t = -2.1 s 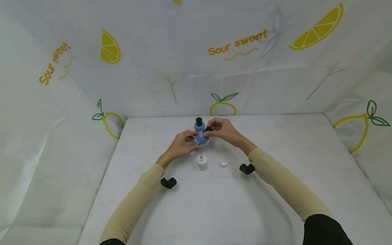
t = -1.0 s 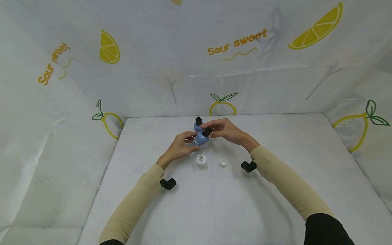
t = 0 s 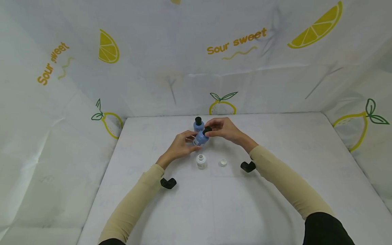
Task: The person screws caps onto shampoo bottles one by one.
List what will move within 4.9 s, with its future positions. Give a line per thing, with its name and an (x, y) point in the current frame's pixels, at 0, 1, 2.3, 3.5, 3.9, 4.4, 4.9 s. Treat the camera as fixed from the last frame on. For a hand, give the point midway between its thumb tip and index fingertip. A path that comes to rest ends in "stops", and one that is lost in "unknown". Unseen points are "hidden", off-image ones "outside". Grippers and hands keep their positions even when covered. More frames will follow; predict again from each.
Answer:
black bottle cap: (207, 131) (200, 134) stops
white bottle cap: (223, 163) (223, 163) (223, 163) (222, 159) (214, 149) (210, 150) (208, 150)
left hand: (204, 142) (202, 144) (196, 157) (204, 160) stops
right hand: (210, 131) (214, 130) (224, 136) (225, 161) (218, 153) (213, 153) (211, 151)

